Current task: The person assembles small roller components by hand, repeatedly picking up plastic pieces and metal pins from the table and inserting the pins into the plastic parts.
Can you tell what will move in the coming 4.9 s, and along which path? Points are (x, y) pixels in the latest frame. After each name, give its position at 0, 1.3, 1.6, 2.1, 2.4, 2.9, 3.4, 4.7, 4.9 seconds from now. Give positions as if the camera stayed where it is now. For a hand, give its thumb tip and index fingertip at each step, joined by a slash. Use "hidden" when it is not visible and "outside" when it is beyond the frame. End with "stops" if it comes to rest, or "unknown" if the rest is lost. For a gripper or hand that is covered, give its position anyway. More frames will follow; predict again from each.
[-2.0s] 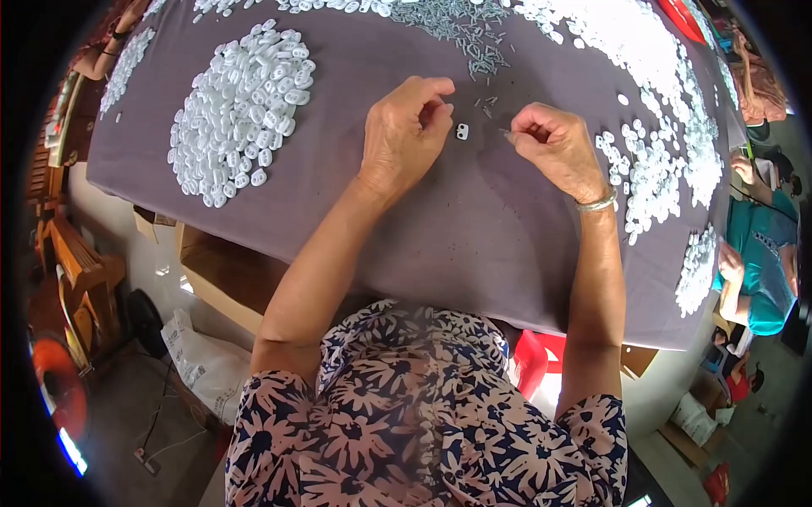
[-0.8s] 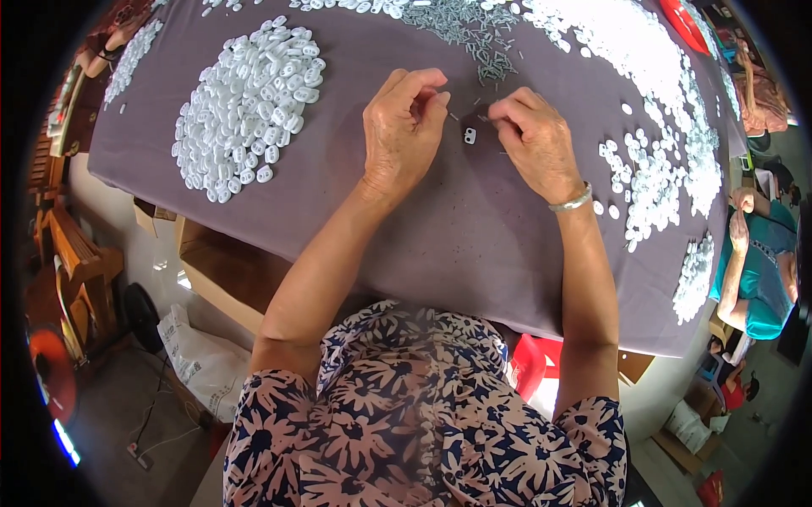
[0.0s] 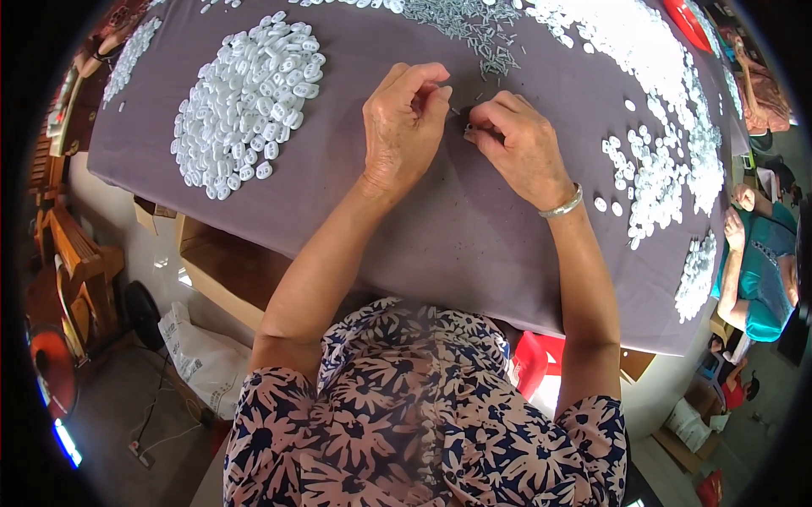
white plastic roller base with two holes: (469, 131) (489, 123) (487, 122) (479, 128) (492, 135) (471, 104) (487, 126) (483, 129) (467, 124)
left hand: (442, 90)/(443, 76) (477, 117)/(478, 90) (475, 114)/(480, 93) (475, 114)/(480, 100) (488, 131)/(497, 114) (466, 105)/(463, 81) (485, 125)/(475, 103) (481, 130)/(464, 101) (470, 132)/(452, 100)
right hand: (481, 129)/(482, 121) (497, 123)/(495, 117) (493, 123)/(494, 114) (489, 125)/(490, 125) (495, 132)/(502, 137) (503, 134)/(506, 126) (516, 106)/(514, 110) (491, 119)/(493, 121) (484, 118)/(487, 122)

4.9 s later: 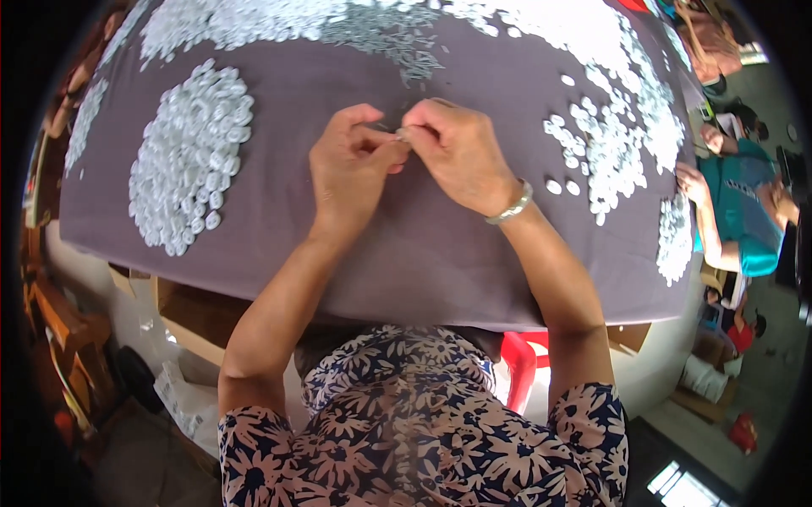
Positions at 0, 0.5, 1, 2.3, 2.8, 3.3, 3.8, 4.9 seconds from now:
white plastic roller base with two holes: (400, 136) (411, 143) (413, 135) hidden (416, 131) (415, 132) (417, 130) (426, 146)
white oval plastic roller cover: (553, 186) (553, 186) (551, 183) (421, 107) (415, 114) (410, 124) (413, 126) (422, 143)
left hand: (404, 143)/(382, 115) (407, 143)/(396, 115) (405, 133)/(397, 108) unknown
right hand: (414, 126)/(419, 130) (439, 116)/(441, 117) (559, 184)/(561, 179) (433, 103)/(426, 99) (425, 110)/(422, 107) (422, 122)/(418, 120) (416, 140)/(417, 116) (413, 154)/(421, 130)

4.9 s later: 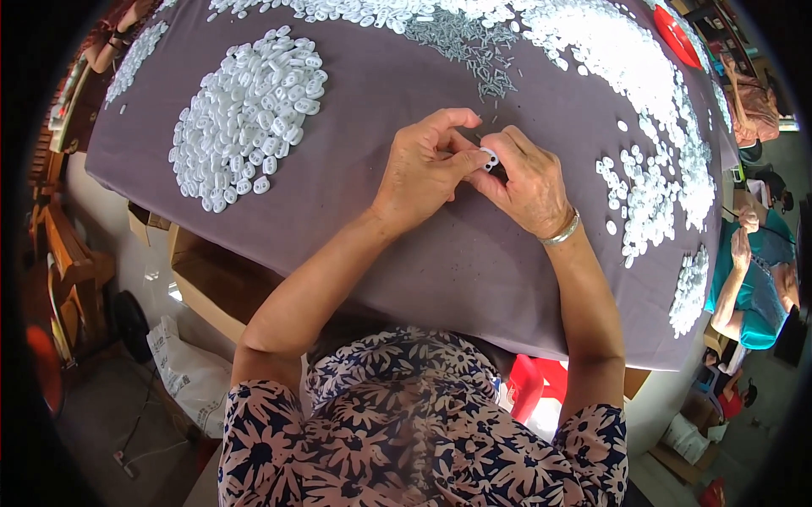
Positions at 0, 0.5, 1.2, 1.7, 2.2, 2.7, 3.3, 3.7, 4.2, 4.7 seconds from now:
white plastic roller base with two holes: (488, 160) (491, 169) (408, 159) (347, 156) hidden hidden hidden hidden hidden hidden
white oval plastic roller cover: (488, 156) (491, 167) (408, 158) (347, 156) hidden hidden hidden hidden hidden hidden
white plastic roller base with two holes: hidden hidden hidden hidden hidden hidden hidden (571, 166) (481, 160) (487, 179)
left hand: (483, 154)/(477, 127) (484, 160)/(492, 140) (482, 159)/(495, 125) (340, 147)/(342, 142) (235, 135)/(240, 133) (433, 129)/(417, 181) (446, 128)/(431, 165) (470, 162)/(467, 152) (475, 169)/(474, 155) (476, 170)/(482, 142)
right hand: (474, 164)/(488, 143) (473, 173)/(496, 167) (478, 172)/(492, 171) (496, 142)/(516, 155) (553, 121)/(559, 144) (667, 170)/(657, 203) (606, 192)/(614, 194) (578, 160)/(580, 167) (495, 160)/(495, 162) (487, 178)/(487, 171)

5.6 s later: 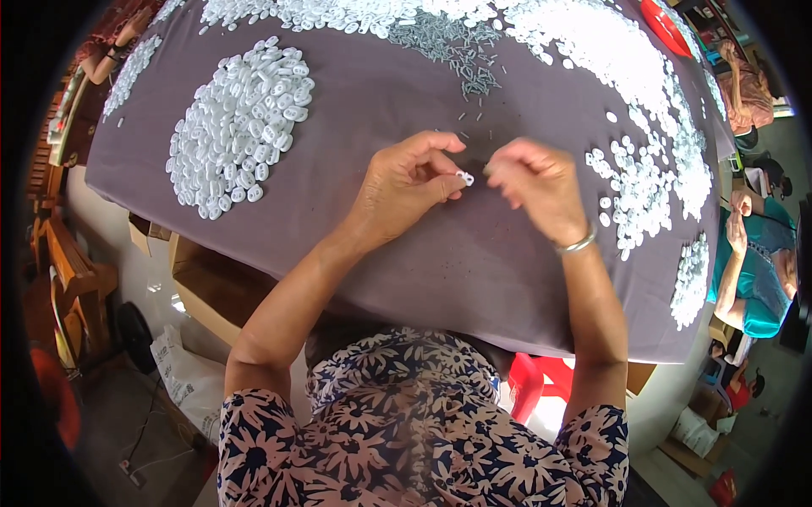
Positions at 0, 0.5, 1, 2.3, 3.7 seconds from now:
white plastic roller base with two holes: (466, 179) (455, 165) (454, 164) (455, 161) hidden
small metal pin: hidden (492, 164) (490, 167) (458, 153) hidden
left hand: (458, 183)/(464, 149) (449, 167)/(449, 133) (450, 166)/(445, 132) (452, 163)/(451, 123) (439, 159)/(425, 115)
right hand: (494, 163)/(494, 166) (520, 147)/(523, 146) (498, 162)/(503, 161) (466, 145)/(459, 148) (455, 146)/(457, 141)

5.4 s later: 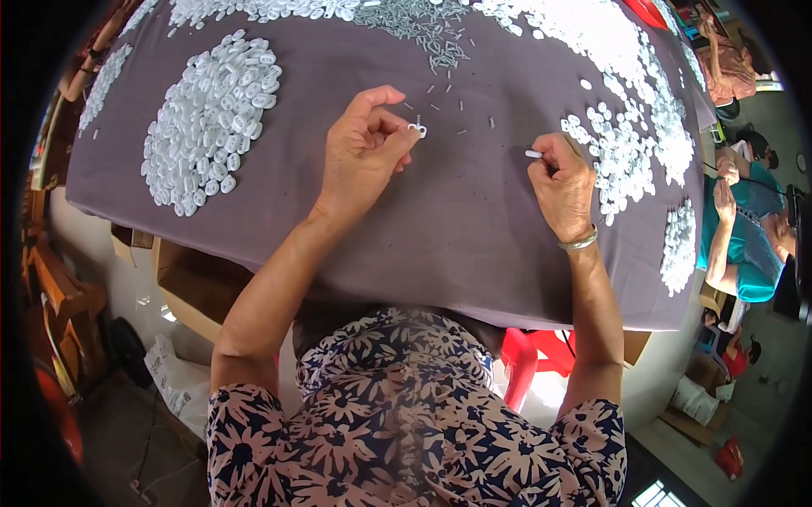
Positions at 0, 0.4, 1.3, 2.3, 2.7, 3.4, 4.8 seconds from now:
white plastic roller base with two holes: (417, 131) (420, 132) (418, 130) (433, 144) (434, 147) (435, 146) (437, 160)
white oval plastic roller cover: (533, 153) (531, 151) (504, 155) (435, 118) (435, 123) (430, 139) (432, 157)
small metal pin: (419, 120) (421, 122) (419, 120) (435, 133) (437, 136) hidden hidden
left hand: (416, 132)/(404, 101) (416, 133)/(409, 103) (417, 131)/(409, 104) (428, 146)/(421, 111) (428, 149)/(425, 111) (428, 149)/(424, 111) (432, 148)/(434, 115)
right hand: (542, 160)/(542, 150) (538, 159)/(540, 149) (519, 162)/(514, 148) (447, 113)/(442, 109) (445, 119)/(441, 114) (442, 131)/(439, 128) (438, 159)/(438, 139)

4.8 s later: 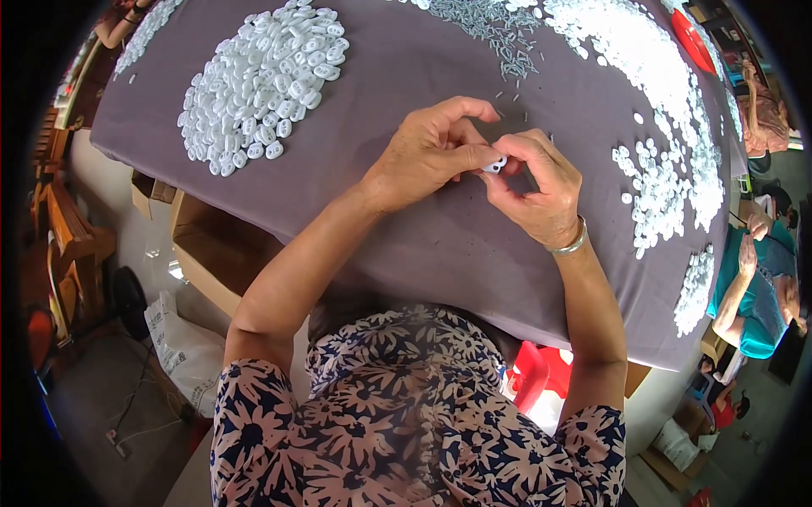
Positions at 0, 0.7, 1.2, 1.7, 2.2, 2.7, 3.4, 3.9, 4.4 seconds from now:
white plastic roller base with two holes: (495, 165) (497, 179) (491, 188) (485, 185) (484, 177) (482, 168) (318, 132) (485, 145) (487, 156)
white oval plastic roller cover: (495, 162) (497, 178) (491, 187) (485, 185) (484, 176) (483, 167) (318, 132) (485, 143) (487, 154)
left hand: (492, 153)/(497, 120) (494, 168)/(504, 130) (492, 177)/(512, 139) (486, 180)/(506, 145) (490, 174)/(502, 148) (480, 156)/(485, 145) (316, 125)/(321, 121) (473, 134)/(479, 127) (481, 143)/(486, 139)
right hand: (494, 164)/(501, 145) (485, 178)/(506, 173) (477, 192)/(501, 190) (475, 188)/(497, 191) (474, 183)/(498, 187) (468, 193)/(501, 177) (600, 164)/(601, 163) (504, 157)/(500, 154) (501, 160)/(505, 153)

